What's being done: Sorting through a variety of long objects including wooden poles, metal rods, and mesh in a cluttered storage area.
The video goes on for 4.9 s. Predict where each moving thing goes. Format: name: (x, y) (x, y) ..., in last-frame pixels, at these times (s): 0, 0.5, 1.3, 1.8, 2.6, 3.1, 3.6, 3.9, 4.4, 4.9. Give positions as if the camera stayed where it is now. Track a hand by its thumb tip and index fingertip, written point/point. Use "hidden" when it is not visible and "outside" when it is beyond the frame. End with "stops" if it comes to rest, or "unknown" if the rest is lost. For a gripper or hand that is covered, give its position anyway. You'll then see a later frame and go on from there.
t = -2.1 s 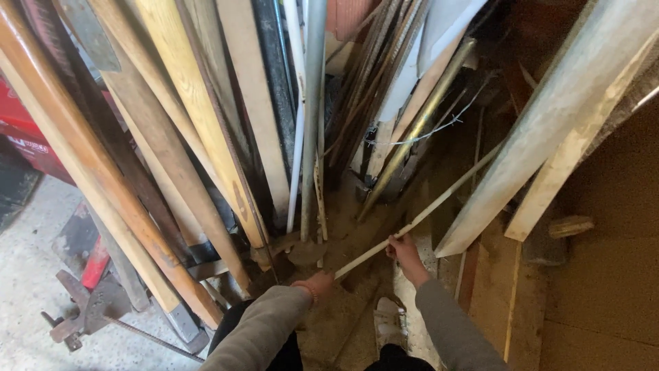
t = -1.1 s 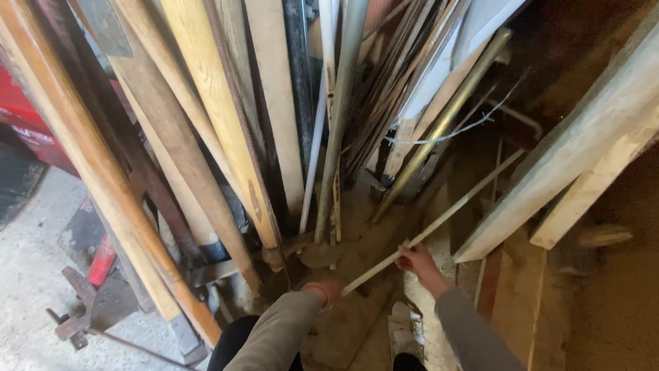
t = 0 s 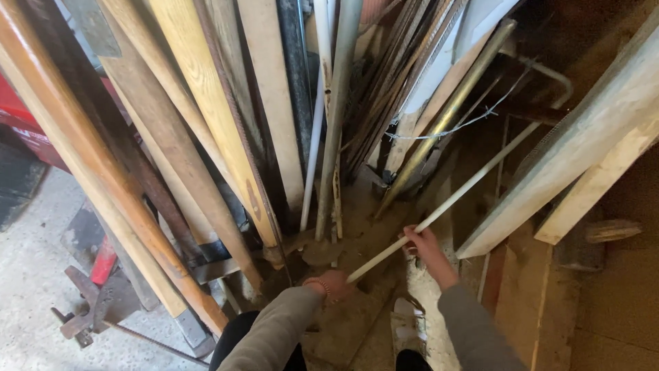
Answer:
white bent metal tube frame: (438, 212) (446, 226) (448, 255) stops
long grey pipe: hidden (421, 210) (422, 200) (498, 247) outside outside outside outside outside outside
left hand: (349, 303)/(336, 283) (343, 295)/(344, 297) (324, 300)/(348, 299) (434, 271)/(443, 231) (582, 275)/(617, 222) (579, 263)/(603, 225) (558, 238)/(572, 208) (552, 225)/(565, 202) (545, 223)/(555, 201) (452, 200)/(459, 186)
right hand: (403, 226)/(405, 230) (411, 238)/(426, 253) (401, 217)/(426, 212) (496, 218)/(489, 212) unknown

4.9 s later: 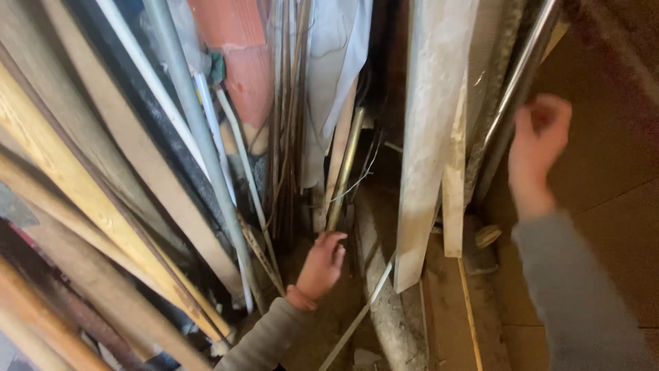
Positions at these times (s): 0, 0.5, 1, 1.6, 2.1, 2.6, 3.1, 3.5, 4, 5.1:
white bent metal tube frame: (381, 283) (381, 283) (370, 292) (373, 286) (372, 283) (370, 269) (373, 279) (343, 257) stops
dark weathered rod: hidden hidden (356, 266) (356, 266) (386, 291) (432, 334) outside (513, 341) (603, 137) (508, 107)
left hand: (342, 250)/(346, 237) (316, 277)/(317, 270) (344, 333)/(339, 329) (341, 340)/(341, 345) (344, 334)/(342, 340) (343, 331)/(339, 331) (446, 338)/(438, 327) (447, 336)/(453, 306) (381, 295)/(388, 276) (366, 281)/(370, 274)
right hand: (524, 113)/(537, 104) (359, 267)/(359, 262) (384, 293)/(380, 297) (358, 303)/(364, 306) (410, 360)/(418, 353) outside (515, 336)/(542, 314) (458, 315)/(479, 313) (630, 66)/outside (484, 134)/(517, 115)

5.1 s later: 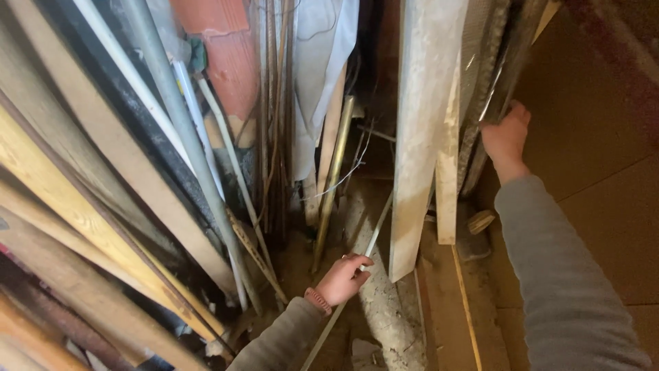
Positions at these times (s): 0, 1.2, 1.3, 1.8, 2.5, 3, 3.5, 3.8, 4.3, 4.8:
dark weathered rod: (507, 93) (473, 132) stops
brass tube: (334, 180) (334, 175) (335, 173) (343, 188) (371, 218) (534, 163) (509, 125) (508, 121) (504, 121) (468, 152)
left hand: (368, 273)/(372, 266) (324, 295)/(326, 293) (325, 294)/(327, 292) (317, 295)/(320, 291) (307, 284)/(306, 273) (333, 282)/(336, 270) (335, 280)/(339, 268) (335, 277)/(338, 267) (339, 280)/(341, 272) (329, 282)/(332, 277)
right hand: (481, 122)/(512, 102) (323, 208)/(333, 201) (321, 208)/(334, 202) (325, 235)/(331, 231) (337, 288)/(343, 281) (501, 200)/(518, 209) (489, 158)/(503, 162) (489, 154)/(500, 156) (483, 164)/(498, 155) (417, 236)/(417, 232)

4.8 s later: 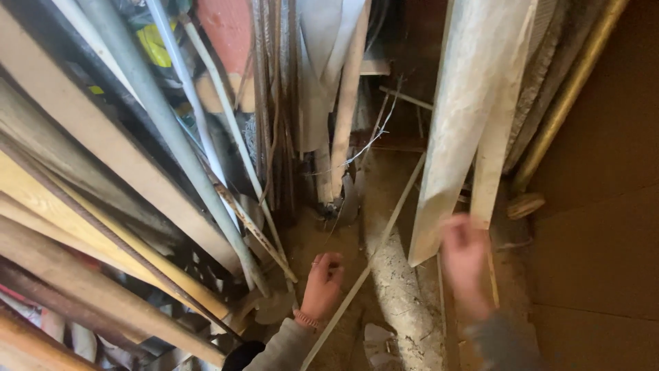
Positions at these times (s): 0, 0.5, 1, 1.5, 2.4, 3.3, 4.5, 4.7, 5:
white bent metal tube frame: (373, 260) (374, 256) (386, 234) (392, 217) (400, 229) (384, 258) (382, 260) (378, 267) (390, 247)
short reddish-brown wooden board: (397, 143) (397, 143) (397, 143) (397, 143) (397, 143) (416, 153) (393, 192) (452, 202) (615, 167)
left hand: (340, 269)/(344, 263) (328, 276)/(330, 270) (344, 297)/(340, 294) (347, 313)/(349, 316) (352, 318)/(357, 313) (333, 283)/(341, 281) (361, 303)/(367, 298) (360, 302)/(365, 298) (363, 305)/(368, 302)
right hand: (447, 224)/(448, 219) (369, 244)/(370, 254) (373, 248)/(372, 261) (378, 235)/(383, 247) (379, 244)/(382, 258) (403, 149)/(397, 145) (390, 211)/(392, 191) (447, 233)/(447, 209) (611, 200)/(607, 180)

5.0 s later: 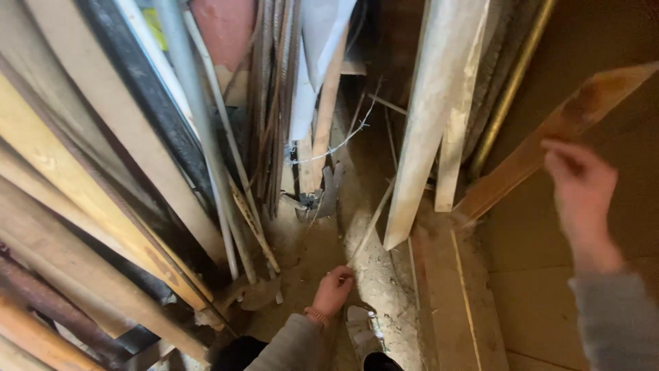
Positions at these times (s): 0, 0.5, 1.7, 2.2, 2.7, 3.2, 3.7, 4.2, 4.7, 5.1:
white bent metal tube frame: (371, 227) (371, 225) (374, 206) (363, 187) (361, 180) (362, 165) (373, 172) (342, 218) (335, 280) (258, 172)
short reddish-brown wooden board: (546, 139) (500, 113) (487, 131) stops
left hand: (350, 280)/(353, 278) (345, 278)/(349, 275) (324, 315)/(327, 313) (330, 281)/(321, 299) (333, 280)/(320, 298) (341, 278)/(326, 295) (350, 293)/(333, 317) outside outside unknown
right hand: (546, 158)/(542, 143) (495, 122)/(494, 110) (345, 247)/(343, 252) (339, 224)/(347, 230) (338, 218)/(346, 223) (337, 210)/(348, 217) (342, 215)/(353, 222) (295, 309)/(312, 321) outside unknown

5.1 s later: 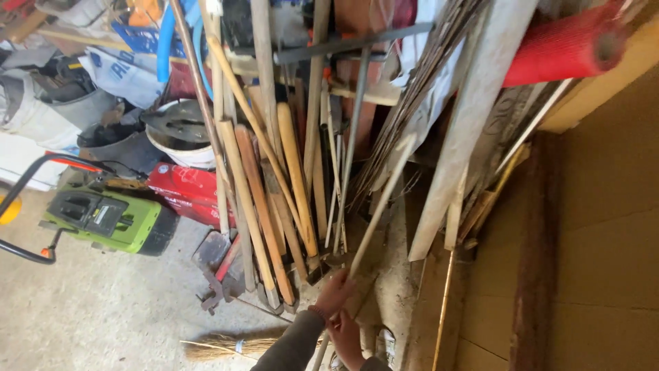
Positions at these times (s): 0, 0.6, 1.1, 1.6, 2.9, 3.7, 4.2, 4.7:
white bent metal tube frame: (369, 237) (420, 222) (527, 212) (576, 210) (567, 158) (579, 123) (578, 113) (563, 126)
left hand: (353, 280)/(352, 274) (396, 289)/(401, 284) (488, 320)/(483, 291) (397, 285)/(397, 266) (527, 63)/(521, 57) (549, 24)/(540, 26) (582, 12)/(570, 10) (530, 16)/(531, 9)
right hand: (328, 322)/(332, 323) (429, 276)/(431, 236) (559, 235)/(591, 250) (603, 199)/(626, 208) (556, 164)/(560, 166) (578, 114)/(579, 117) (580, 96)/(584, 98) (571, 102)/(566, 108)

